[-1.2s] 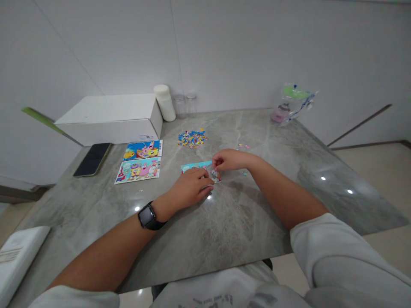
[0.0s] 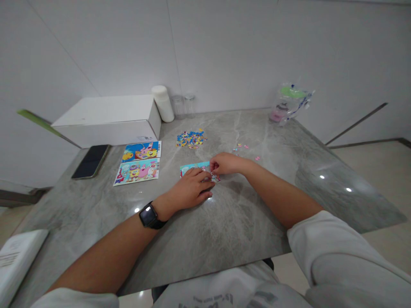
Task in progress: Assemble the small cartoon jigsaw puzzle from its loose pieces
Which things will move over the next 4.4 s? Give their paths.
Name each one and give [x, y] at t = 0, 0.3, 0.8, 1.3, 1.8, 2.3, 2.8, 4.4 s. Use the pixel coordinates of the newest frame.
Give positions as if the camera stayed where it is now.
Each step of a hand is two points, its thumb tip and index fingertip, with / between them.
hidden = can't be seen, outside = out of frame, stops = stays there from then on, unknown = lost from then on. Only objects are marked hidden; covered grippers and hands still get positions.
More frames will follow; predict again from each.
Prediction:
left hand: [212, 195]/[217, 186] [212, 195]/[217, 186] [213, 195]/[217, 185] [208, 185]/[210, 177] [184, 187]/[184, 175] [185, 184]/[187, 170] [185, 179]/[186, 165] [184, 160]/[185, 157]
right hand: [216, 173]/[212, 173] [215, 173]/[213, 173] [217, 161]/[216, 162] [219, 163]/[216, 161] [219, 178]/[215, 168] [218, 176]/[215, 167] [214, 168]/[211, 162] [251, 158]/[253, 155]

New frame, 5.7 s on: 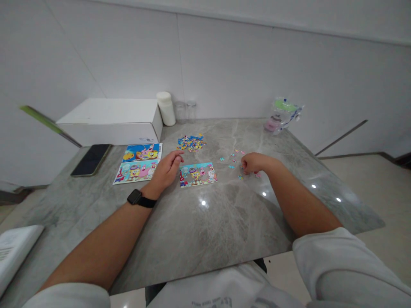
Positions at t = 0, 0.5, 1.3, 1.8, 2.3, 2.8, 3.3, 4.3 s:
small yellow puzzle piece: [243, 169] [203, 156] [191, 163] [191, 163] [190, 162] [191, 165] [191, 167] [193, 179]
left hand: [179, 158]/[184, 153] [181, 158]/[184, 153] [190, 167]/[189, 168] [188, 164]/[187, 167] stops
right hand: [248, 175]/[246, 173] [202, 159]/[204, 158] [189, 163]/[196, 163] [190, 164]/[195, 164] [193, 169]/[191, 160] [193, 167]/[193, 161] [194, 167]/[190, 163] [196, 179]/[193, 182]

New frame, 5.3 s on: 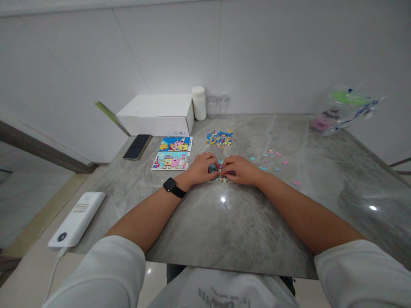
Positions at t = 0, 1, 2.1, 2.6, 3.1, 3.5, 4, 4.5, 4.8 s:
left hand: [220, 173]/[218, 169] [219, 173]/[219, 169] [212, 163]/[216, 165] [213, 162]/[216, 165] [212, 160]/[215, 160] stops
right hand: [225, 175]/[221, 177] [225, 175]/[221, 178] [238, 148]/[233, 149] [284, 128]/[280, 129] [277, 150]/[277, 149] [278, 156]/[279, 154] [277, 173]/[278, 165] [273, 170]/[273, 163] [278, 176]/[272, 172]

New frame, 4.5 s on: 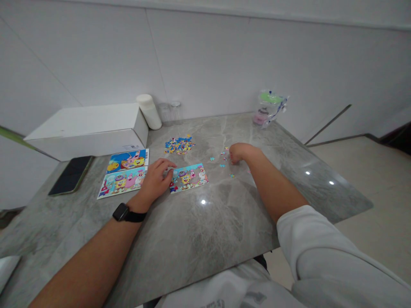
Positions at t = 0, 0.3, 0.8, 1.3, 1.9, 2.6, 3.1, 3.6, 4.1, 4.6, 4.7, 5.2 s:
small multicolored puzzle piece: [232, 163] [229, 163] [227, 169] [182, 163] [183, 169] [183, 164] [184, 163] [185, 169] [184, 170] [185, 170] [185, 171] [181, 178]
left hand: [172, 170]/[176, 168] [171, 170]/[176, 168] [169, 169]/[174, 166] [171, 171]/[172, 166] [179, 174]/[185, 168] [179, 174]/[179, 168] [176, 175]/[177, 170] [178, 183]/[179, 177] [178, 183]/[179, 177] [176, 181]/[179, 177] [175, 181]/[180, 178] [176, 181]/[180, 181]
right hand: [231, 165]/[231, 159] [235, 170]/[230, 167] [233, 176]/[230, 175] [183, 164]/[181, 164] [183, 173]/[180, 162] [184, 169]/[180, 161] [187, 165]/[182, 162] [187, 170]/[183, 171] [188, 171]/[183, 172] [188, 171]/[183, 173] [188, 172]/[183, 175] [187, 179]/[182, 182]

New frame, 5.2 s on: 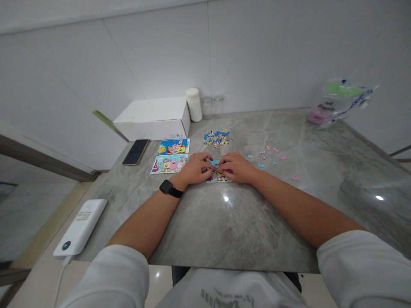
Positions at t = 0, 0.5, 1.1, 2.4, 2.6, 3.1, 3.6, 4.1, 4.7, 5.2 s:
small pink puzzle piece: [296, 178] [296, 178] [296, 178] [296, 178] [296, 178] [296, 178] [296, 178] [296, 178] [285, 174] [220, 155]
left hand: [212, 171]/[215, 172] [211, 169]/[212, 170] [213, 171]/[213, 174] [210, 168]/[213, 166] [211, 167]/[213, 166] [210, 162]/[212, 163] stops
right hand: [222, 172]/[217, 173] [221, 173]/[217, 174] [220, 173]/[217, 173] [220, 174]/[216, 172] [223, 168]/[215, 165] [244, 141]/[236, 136] [284, 135]/[282, 135] [299, 169]/[292, 166] [285, 176]/[287, 175] [221, 156]/[219, 157]

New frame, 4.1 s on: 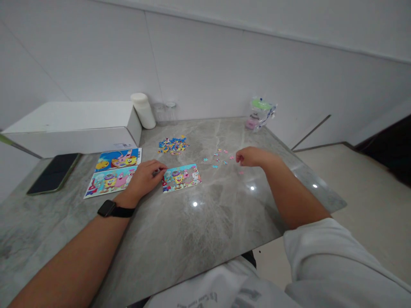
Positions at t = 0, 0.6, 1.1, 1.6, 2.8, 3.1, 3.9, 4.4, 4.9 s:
small pink puzzle piece: [240, 173] [233, 171] [174, 162] [171, 168] stops
left hand: [165, 171]/[167, 171] [165, 171]/[167, 171] [165, 170]/[168, 170] [171, 173]/[170, 174] [171, 171]/[169, 174] [172, 172]/[171, 174] [168, 169]/[169, 168] [170, 169]/[169, 172] [173, 173]/[172, 176]
right hand: [242, 165]/[238, 164] [233, 173]/[235, 172] [176, 164]/[175, 164] [174, 169]/[172, 167] [173, 166]/[176, 163] [175, 167]/[175, 166] [171, 172]/[170, 167] [174, 171]/[171, 168] [174, 172]/[172, 170]

